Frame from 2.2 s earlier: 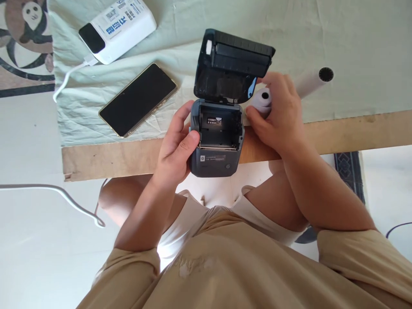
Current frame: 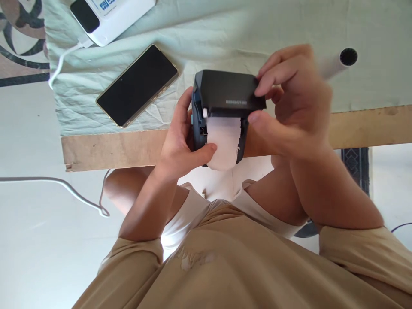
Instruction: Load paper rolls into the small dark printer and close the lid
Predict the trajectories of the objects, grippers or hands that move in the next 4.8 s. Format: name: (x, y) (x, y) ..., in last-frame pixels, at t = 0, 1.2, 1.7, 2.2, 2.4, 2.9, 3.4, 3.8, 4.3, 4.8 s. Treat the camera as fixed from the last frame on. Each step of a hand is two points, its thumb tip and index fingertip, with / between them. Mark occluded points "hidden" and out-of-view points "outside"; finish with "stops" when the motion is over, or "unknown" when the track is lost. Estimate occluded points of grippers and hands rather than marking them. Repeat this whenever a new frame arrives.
small dark label printer: (222, 116) (224, 116) (234, 115) (223, 110) (227, 111) (227, 111) (224, 111) (222, 111) (226, 112) (227, 115)
white paper roll with narrow core: (224, 130) (224, 144) (228, 144) (218, 143) (221, 145) (220, 145) (215, 146) (215, 149) (218, 148) (221, 150)
left hand: (211, 155)/(194, 93) (198, 165)/(201, 87) (237, 187)/(208, 73) unknown
right hand: (239, 120)/(245, 104) (234, 122)/(229, 92) (242, 124)/(232, 76) (240, 128)/(234, 74) (238, 126)/(232, 74) (240, 124)/(228, 82) (240, 123)/(230, 79) (240, 125)/(228, 78) (237, 126)/(230, 80) (232, 127)/(225, 82)

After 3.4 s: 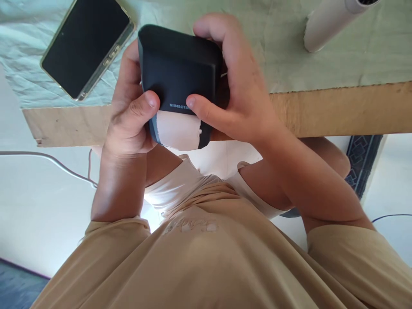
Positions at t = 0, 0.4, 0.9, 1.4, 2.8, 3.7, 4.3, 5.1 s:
small dark label printer: (180, 84) (177, 85) (180, 85) (180, 89) (171, 87) (181, 85) (174, 79) (175, 81)
white paper roll with narrow core: (178, 130) (177, 132) (179, 132) (176, 133) (169, 131) (186, 84) outside (256, 42)
left hand: (124, 43)/(144, 18) outside unknown
right hand: (189, 101)/(186, 35) (187, 104)/(184, 33) (186, 105)/(184, 36) (179, 106)/(172, 39) (190, 119)/(128, 32) (195, 85)/(179, 72) (243, 18)/outside (300, 57)/outside

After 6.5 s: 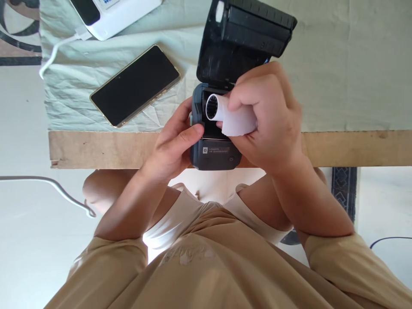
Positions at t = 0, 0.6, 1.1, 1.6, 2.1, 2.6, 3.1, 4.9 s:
small dark label printer: (218, 123) (219, 121) (222, 120) (218, 120) (220, 125) (220, 124) (220, 119) (207, 113)
thin white paper roll with wide core: (230, 112) (218, 126) (224, 131) (219, 155) (217, 161) (218, 158) (217, 163) (346, 63)
left hand: (197, 117)/(206, 103) (209, 135)/(208, 108) (212, 161)/(208, 103) (209, 148)/(209, 99) (204, 132)/(212, 113) (204, 129)/(213, 114) (196, 119)/(218, 99) (184, 102)/(200, 107)
right hand: (233, 105)/(216, 109) (213, 149)/(212, 159) (277, 103)/(267, 72) (236, 136)/(230, 134) (222, 143)/(223, 93) (222, 135)/(224, 89) (203, 156)/(203, 101) (309, 75)/(331, 58)

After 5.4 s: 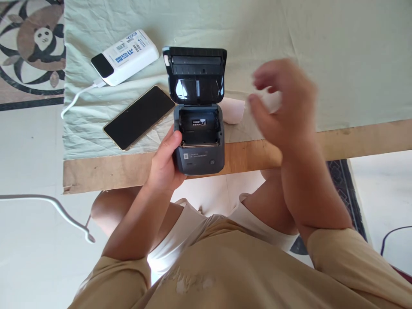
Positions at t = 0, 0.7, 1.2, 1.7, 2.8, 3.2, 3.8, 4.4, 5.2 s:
white paper roll with narrow core: (233, 111) (239, 110) (239, 103) (210, 124) (210, 142) (209, 141) (207, 164) (209, 162) (205, 155)
thin white paper roll with wide core: (287, 91) (278, 97) stops
left hand: (177, 125)/(192, 132) (177, 129)/(193, 121) (171, 124)/(192, 131) (191, 127)/(197, 122) (210, 151)/(193, 116) (208, 155)/(190, 114) (193, 138)/(197, 128) (190, 134)/(198, 126) (181, 121)/(192, 125)
right hand: (253, 102)/(249, 87) (234, 110)/(229, 100) (237, 95)/(235, 95) (213, 133)/(215, 124) (230, 143)/(228, 130) (223, 122)/(224, 111) (213, 150)/(209, 107) (213, 147)/(207, 109) (214, 142)/(209, 113)

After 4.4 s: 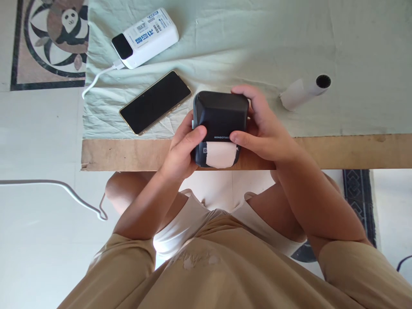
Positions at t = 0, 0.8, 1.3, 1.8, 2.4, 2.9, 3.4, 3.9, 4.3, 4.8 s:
small dark label printer: (219, 127) (216, 123) (221, 121) (216, 119) (213, 117) (216, 118) (217, 118) (217, 123) (214, 121) (220, 124)
white paper roll with narrow core: (221, 154) (218, 146) (223, 121) (293, 72) (260, 104) (264, 103) stops
thin white paper roll with wide core: (305, 92) (305, 92) (305, 92) (305, 92) (305, 92) (301, 91) (322, 88) (229, 108) (215, 119) (222, 131)
left hand: (204, 121)/(213, 114) (197, 108)/(207, 113) (206, 114)/(216, 117) (198, 112)/(211, 114) (195, 111)/(208, 114) (200, 113)/(210, 113) (200, 110)/(212, 112) (204, 112)/(212, 117) (198, 113)/(209, 118) (222, 142)/(209, 109)
right hand: (227, 138)/(225, 97) (228, 134)/(227, 101) (235, 119)/(231, 118) (277, 101)/(271, 74) (250, 118)/(253, 94) (288, 106)/(297, 75) (329, 76)/(328, 68) (238, 123)/(225, 102) (233, 123)/(225, 137) (249, 103)/(255, 49)

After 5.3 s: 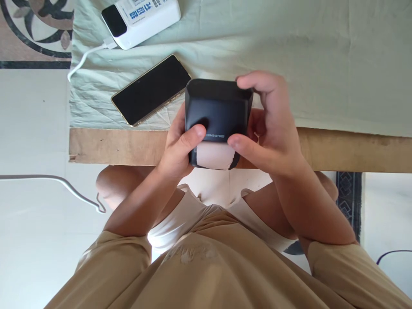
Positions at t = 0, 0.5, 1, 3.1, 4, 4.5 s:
small dark label printer: (218, 120) (222, 122) (224, 122) stops
white paper roll with narrow core: (275, 96) (275, 96) (275, 96) (275, 96) (275, 96) (298, 85)
thin white paper roll with wide core: (214, 154) (221, 155) (222, 155) (377, 66) (336, 78) (336, 78)
left hand: (201, 121)/(212, 104) (208, 116)/(215, 109) (212, 117)/(214, 108) (203, 103)/(217, 114) (201, 104)/(218, 114) (196, 104)/(217, 114)
right hand: (219, 133)/(227, 93) (222, 132)/(231, 86) (227, 136)/(229, 84) (263, 126)/(267, 105) (274, 112)/(271, 84) (288, 87)/(292, 72)

